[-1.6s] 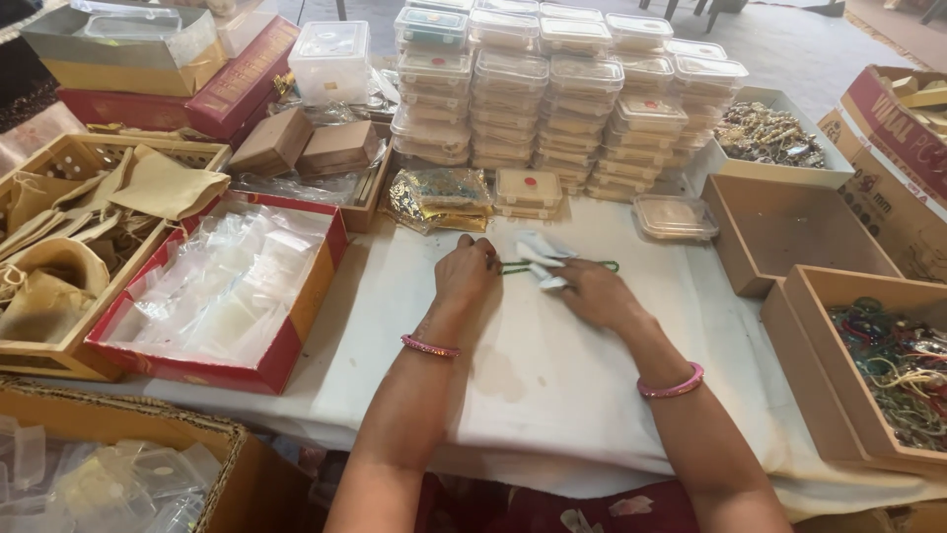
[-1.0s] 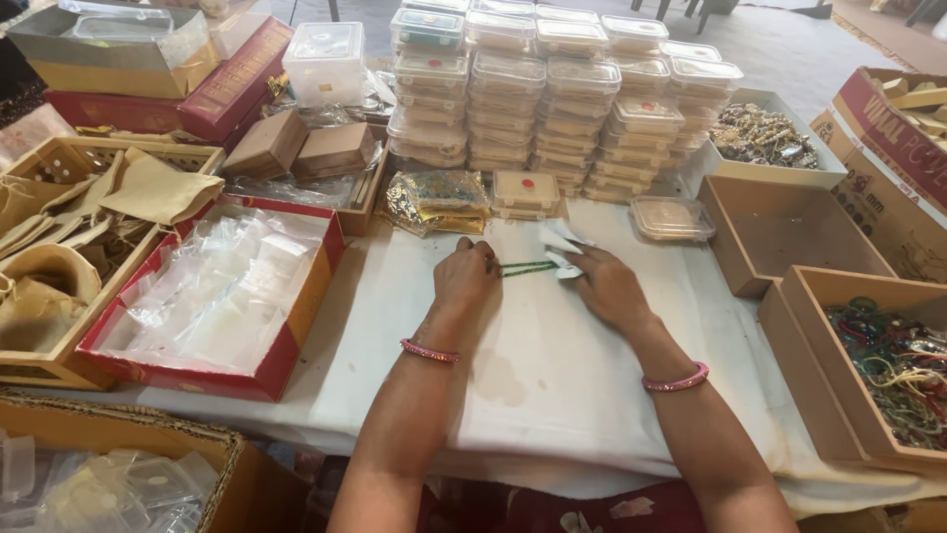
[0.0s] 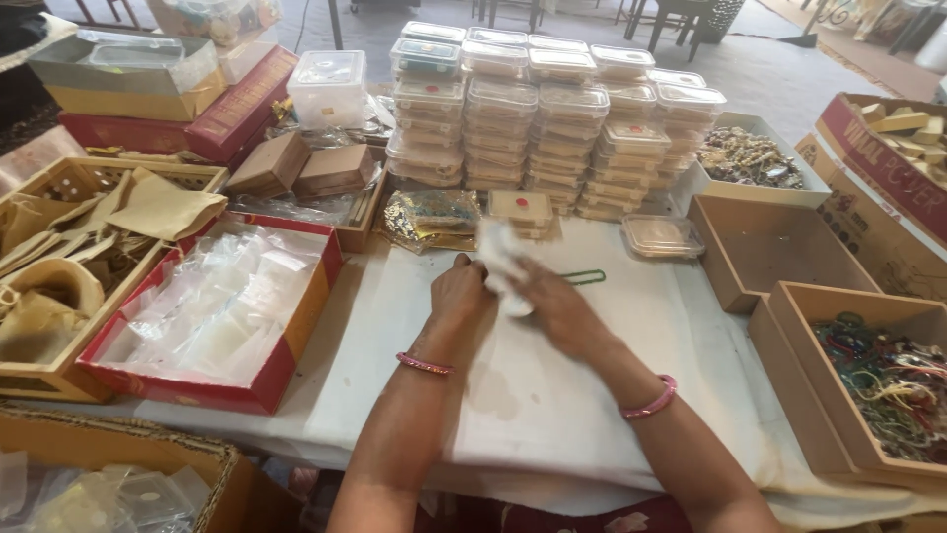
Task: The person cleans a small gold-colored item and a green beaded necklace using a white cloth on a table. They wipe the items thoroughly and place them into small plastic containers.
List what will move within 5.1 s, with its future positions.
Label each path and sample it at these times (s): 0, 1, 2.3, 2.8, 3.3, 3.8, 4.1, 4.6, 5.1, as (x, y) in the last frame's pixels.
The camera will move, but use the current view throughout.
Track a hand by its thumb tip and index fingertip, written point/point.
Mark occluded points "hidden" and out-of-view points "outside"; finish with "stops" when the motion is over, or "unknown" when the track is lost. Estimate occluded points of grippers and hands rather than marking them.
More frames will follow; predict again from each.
green beaded necklace: (574, 277) (534, 299) (541, 283) (536, 296) (532, 284) (560, 272) (558, 275) (554, 280) (548, 274)
white cloth: (505, 269) (553, 290) (604, 264) (548, 282) (565, 250) (601, 240) (548, 264) (589, 240) (588, 240)
left hand: (490, 285)/(485, 281) (533, 279)/(534, 271) (482, 276)/(481, 274) (535, 278)/(534, 272) (528, 287)/(520, 268) (522, 263)/(513, 267) (558, 302)/(549, 266) (517, 255)/(511, 254) (523, 259)/(518, 259)
right hand: (523, 308)/(511, 268) (551, 296)/(543, 263) (592, 286)/(602, 281) (544, 300)/(541, 269) (579, 274)/(578, 248) (621, 262)/(610, 236) (571, 283)/(559, 263) (617, 266)/(600, 239) (613, 265)/(599, 241)

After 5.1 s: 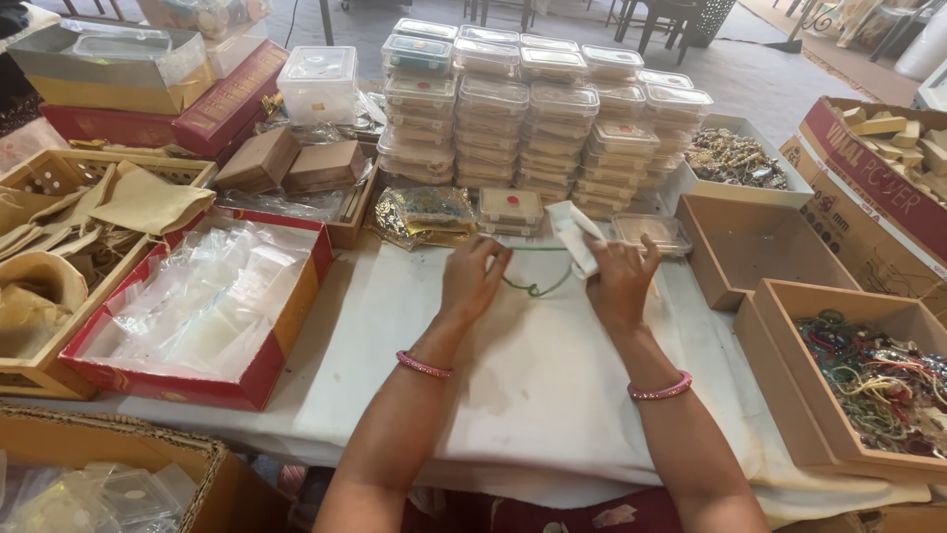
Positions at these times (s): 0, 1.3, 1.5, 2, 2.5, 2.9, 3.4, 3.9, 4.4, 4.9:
green beaded necklace: (537, 271) (523, 283) (521, 285) (510, 291) (538, 285) (589, 282) (536, 280) (504, 285) (523, 288) (520, 285)
white cloth: (576, 237) (520, 290) (548, 280) (523, 260) (585, 267) (519, 274) (592, 263) (535, 292) (535, 258) (560, 288)
left hand: (512, 255)/(507, 256) (492, 281)/(491, 275) (494, 283)/(487, 279) (503, 291)/(484, 283) (490, 290)/(485, 285) (520, 289)/(514, 273) (480, 258)/(482, 258) (472, 279)/(467, 273) stops
right hand: (600, 262)/(587, 239) (538, 311)/(514, 283) (561, 296)/(549, 282) (547, 289)/(544, 248) (582, 287)/(586, 272) (523, 300)/(520, 257) (599, 277)/(606, 259) (531, 306)/(520, 285) (558, 288)/(542, 255) (586, 295)/(572, 289)

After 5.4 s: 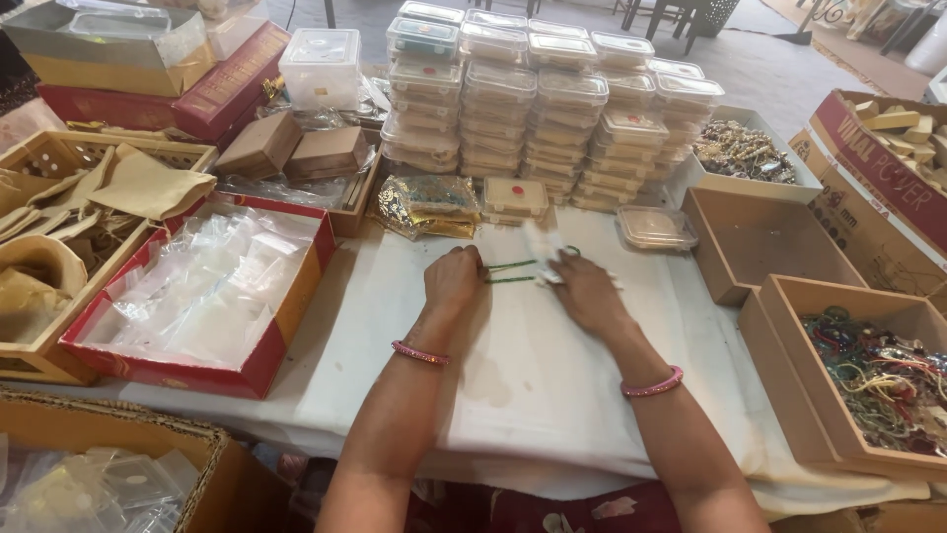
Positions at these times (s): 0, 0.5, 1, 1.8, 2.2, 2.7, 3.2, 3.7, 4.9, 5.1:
green beaded necklace: (521, 271) (578, 269) (541, 282) (542, 268) (538, 289) (546, 279) (543, 262) (537, 270) (549, 283) (546, 291)
white cloth: (547, 255) (534, 265) (578, 246) (591, 246) (545, 250) (542, 250) (594, 227) (565, 238) (557, 247) (556, 246)
left hand: (484, 270)/(478, 266) (534, 275)/(535, 265) (514, 256)/(507, 254) (504, 245)/(495, 242) (546, 277)/(545, 269) (546, 284)/(546, 279) (496, 237)/(493, 255) (528, 259)/(525, 259) (536, 274)/(531, 263) (544, 281)/(538, 277)
right hand: (553, 288)/(553, 263) (533, 294)/(533, 252) (577, 265)/(582, 232) (585, 270)/(593, 240) (568, 268)/(558, 246) (561, 269)/(556, 248) (607, 256)/(603, 226) (592, 260)/(576, 238) (566, 264)/(569, 244) (567, 264)/(566, 245)

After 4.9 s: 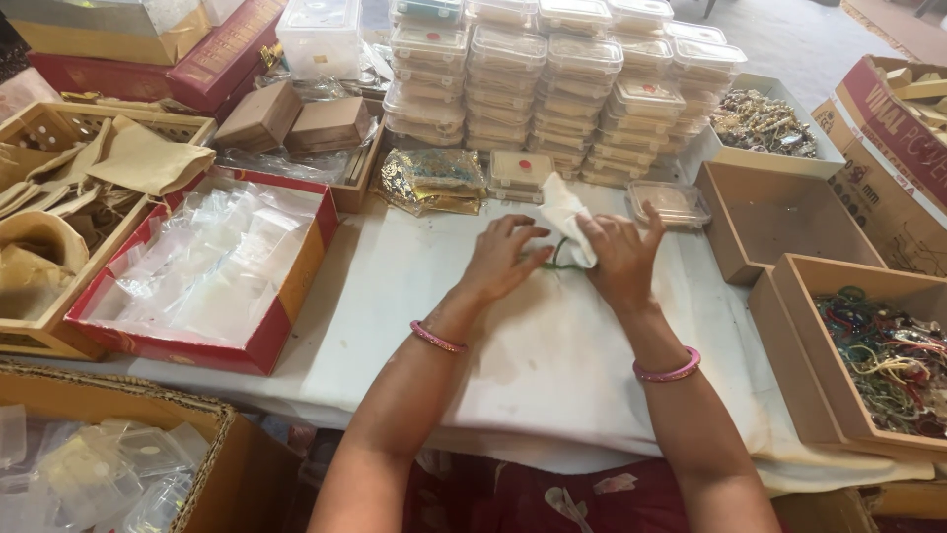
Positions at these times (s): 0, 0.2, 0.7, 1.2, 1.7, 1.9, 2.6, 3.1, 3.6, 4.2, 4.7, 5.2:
green beaded necklace: (559, 256) (556, 265) (557, 260) (572, 258) (554, 242) (561, 240) (560, 227) (548, 269) (559, 254) (570, 245) (537, 261) (544, 256)
white cloth: (568, 219) (568, 218) (574, 213) (599, 204) (593, 204) (606, 200) (613, 200) (557, 225) (603, 204) (607, 216) (575, 222) (622, 235)
left hand: (546, 247)/(541, 236) (553, 254)/(548, 250) (531, 235)/(528, 223) (534, 235)/(531, 238) (535, 230)/(528, 244) (514, 216)/(510, 228) (511, 213)/(508, 226) (550, 260)/(548, 250) (508, 229)/(503, 226) (529, 233)/(531, 238) (507, 244)/(502, 238) (484, 253)/(487, 238)
right hand: (578, 237)/(581, 216) (578, 237)/(578, 217) (586, 236)/(589, 212) (612, 233)/(606, 204) (604, 229)/(603, 206) (616, 231)/(614, 201) (628, 232)/(624, 202) (582, 241)/(570, 222) (616, 237)/(613, 205) (630, 242)/(619, 212) (568, 259)/(579, 205) (623, 255)/(623, 248)

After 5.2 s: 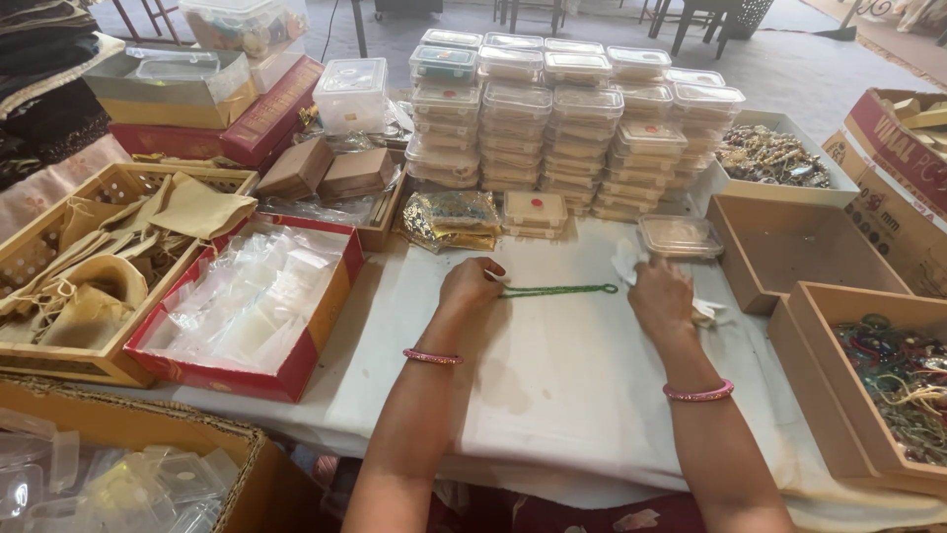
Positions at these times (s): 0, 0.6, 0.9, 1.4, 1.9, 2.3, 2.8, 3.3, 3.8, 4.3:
green beaded necklace: (556, 290) (544, 290) (543, 290) (564, 273) (577, 267) (583, 286) (551, 287) (511, 288) (559, 281) (513, 275)
white cloth: (633, 268) (602, 286) (572, 254) (605, 281) (602, 298) (665, 271) (601, 282) (552, 289) (634, 268) (546, 280)
left hand: (498, 288)/(500, 273) (490, 284)/(486, 283) (495, 284)/(485, 282) (477, 275)/(469, 261) (548, 298)/(553, 274) (549, 297)/(534, 297) (501, 276)/(496, 270) (503, 278)/(492, 270) (502, 268)/(486, 272) (497, 272)/(487, 271)
right hand: (635, 287)/(635, 280) (616, 291)/(603, 288) (576, 283)/(582, 249) (598, 289)/(600, 278) (608, 299)/(603, 290) (648, 267)/(664, 258) (591, 285)/(592, 273) (562, 309)/(554, 281) (631, 278)/(642, 271) (546, 305)/(542, 276)

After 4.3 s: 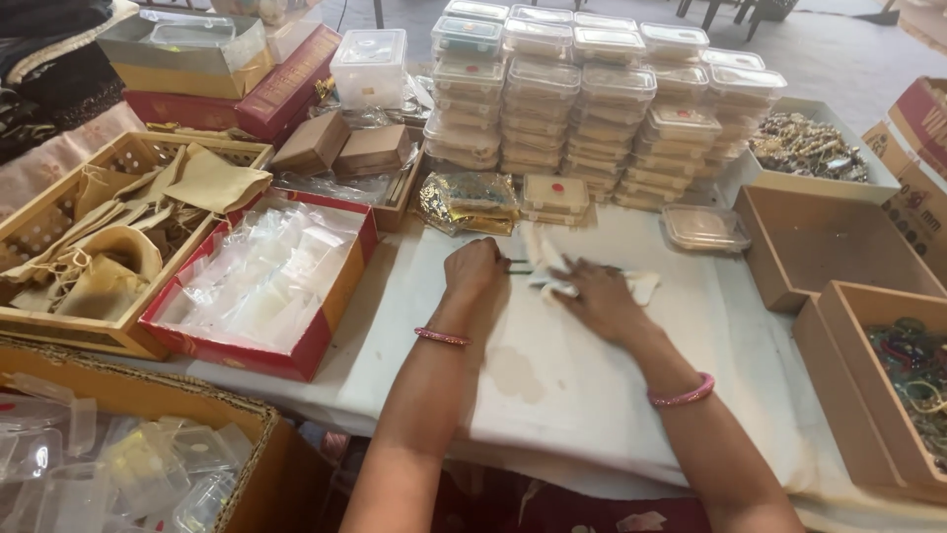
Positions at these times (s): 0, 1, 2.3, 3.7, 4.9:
green beaded necklace: (522, 266) (555, 264) (588, 265) (565, 249) hidden
white cloth: (555, 274) (615, 233) (558, 271) (614, 238) (542, 257)
left hand: (506, 263)/(496, 261) (503, 259)/(491, 257) (544, 263)/(542, 255) (516, 228)/(519, 237) (530, 275)/(516, 259)
right hand: (554, 299)/(551, 269) (611, 250)/(622, 235) (552, 281)/(556, 258) (614, 253)/(627, 239) (563, 279)/(550, 249)

